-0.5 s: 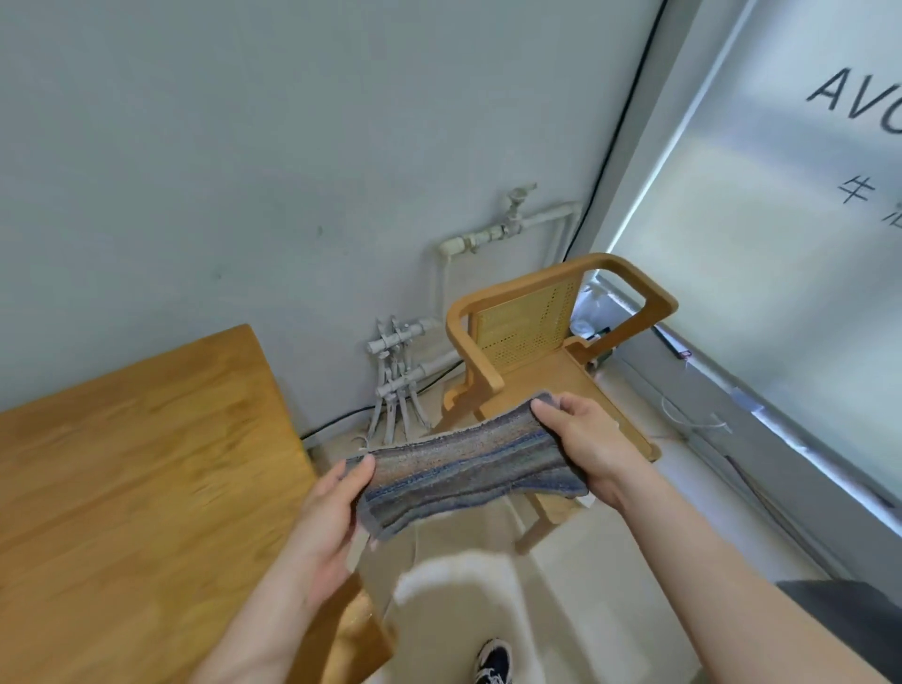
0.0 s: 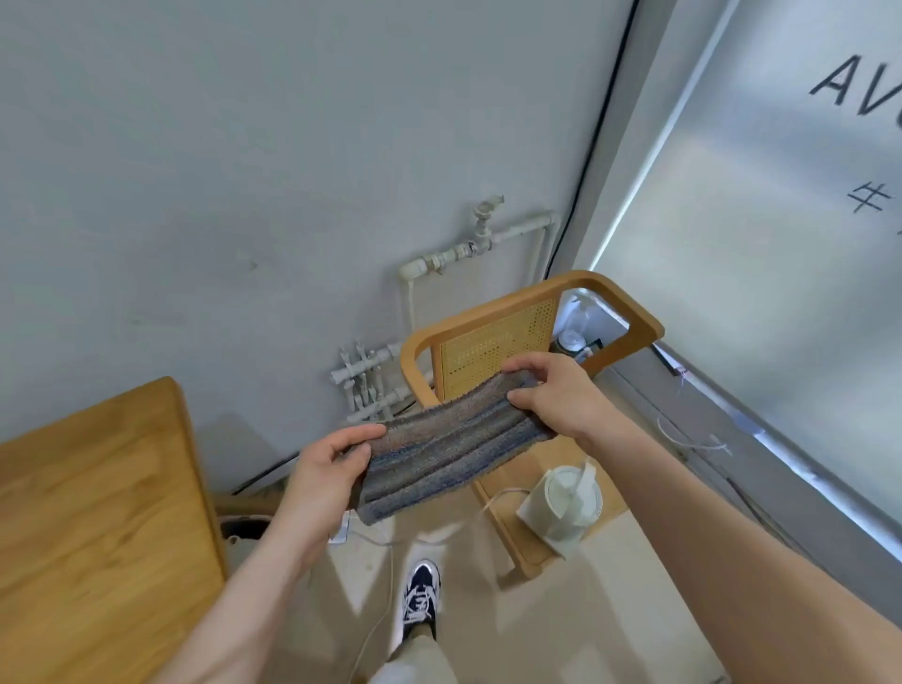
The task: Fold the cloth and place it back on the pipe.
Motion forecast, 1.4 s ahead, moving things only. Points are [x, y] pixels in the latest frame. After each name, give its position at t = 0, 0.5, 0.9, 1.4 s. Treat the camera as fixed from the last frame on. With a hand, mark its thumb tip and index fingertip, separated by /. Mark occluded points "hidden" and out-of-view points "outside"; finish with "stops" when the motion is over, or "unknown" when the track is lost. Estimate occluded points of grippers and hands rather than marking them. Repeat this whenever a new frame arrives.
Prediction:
gray striped cloth: [448, 448] [416, 264] stops
left hand: [368, 448]/[390, 432] [377, 283]/[373, 259] [402, 277]/[392, 256] [415, 264]/[402, 270]
right hand: [507, 390]/[497, 366] [462, 241]/[451, 219] [459, 237]/[453, 232] [444, 240]/[451, 244]

